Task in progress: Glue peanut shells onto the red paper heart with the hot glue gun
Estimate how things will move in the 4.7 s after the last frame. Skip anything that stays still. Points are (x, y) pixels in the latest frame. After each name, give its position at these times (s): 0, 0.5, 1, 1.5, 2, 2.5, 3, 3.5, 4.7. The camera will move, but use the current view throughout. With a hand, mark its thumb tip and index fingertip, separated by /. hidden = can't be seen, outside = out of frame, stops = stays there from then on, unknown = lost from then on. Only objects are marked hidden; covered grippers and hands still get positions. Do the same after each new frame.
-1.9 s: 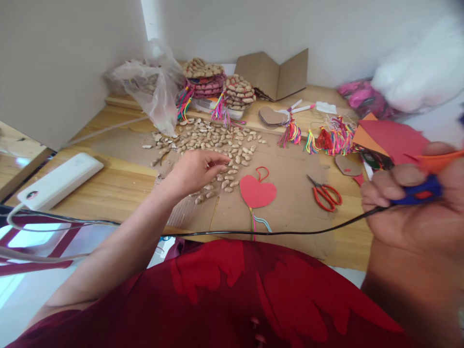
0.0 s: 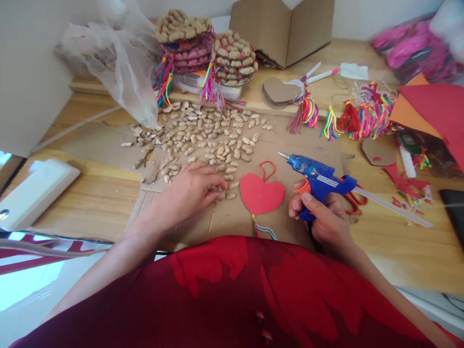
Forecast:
peanut shell: hidden (235, 181) (233, 183) (232, 182) (271, 186) stops
left hand: (222, 193)/(224, 190) (233, 183)/(238, 177) (231, 184)/(231, 183) (230, 183)/(230, 183) (269, 185)/(267, 184) (270, 183)/(268, 182) (262, 185)/(269, 184) (263, 180)/(266, 179) (229, 162)/(233, 160)
right hand: (303, 192)/(298, 188) (298, 196)/(294, 193) (302, 195)/(296, 193) (303, 194)/(296, 190) (304, 193)/(299, 198) (306, 194)/(305, 202) (305, 193)/(298, 188) stops

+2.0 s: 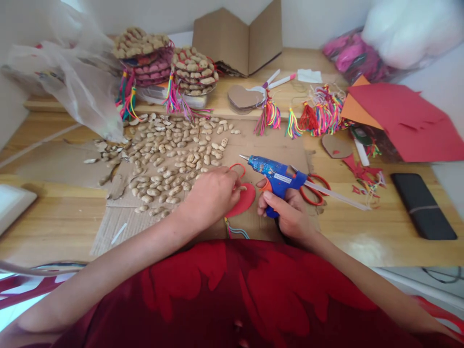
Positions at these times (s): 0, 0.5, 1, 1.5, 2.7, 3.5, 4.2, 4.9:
left hand: (238, 187)/(237, 186) (240, 185)/(238, 184) (233, 188)/(239, 186) (232, 182)/(235, 182) (195, 169)/(201, 167) (182, 158)/(187, 150) (164, 152)/(172, 139) (179, 170)/(183, 169)
right hand: (265, 191)/(263, 196) (266, 191)/(267, 199) (265, 191)/(261, 187) (266, 191)/(261, 188) (267, 188)/(262, 186) stops

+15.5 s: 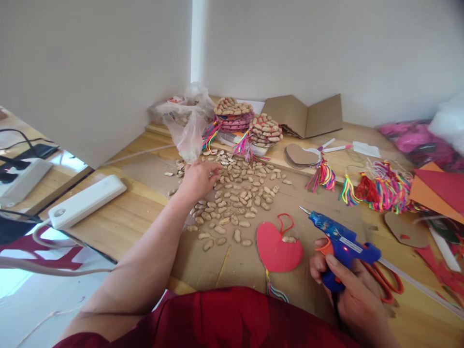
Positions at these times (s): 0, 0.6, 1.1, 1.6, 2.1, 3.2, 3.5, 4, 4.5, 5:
left hand: (216, 175)/(221, 168) (218, 170)/(220, 163) (217, 179)/(225, 174) (219, 175)/(223, 169) (215, 171)/(220, 164) (191, 191)/(195, 185) (200, 179)/(204, 177) (215, 177)/(218, 179) (218, 179)/(219, 179) (218, 170)/(215, 171)

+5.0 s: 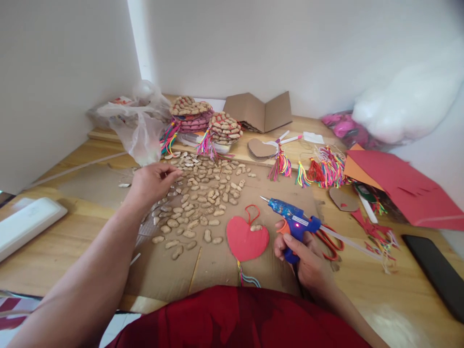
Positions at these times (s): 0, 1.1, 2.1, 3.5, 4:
blue hot glue gun: (294, 218) (299, 221) (305, 226) hidden (309, 227)
left hand: (179, 173)/(178, 175) (168, 167)/(171, 161) (169, 167)/(172, 161) (138, 172)/(147, 165) (151, 172)/(156, 165)

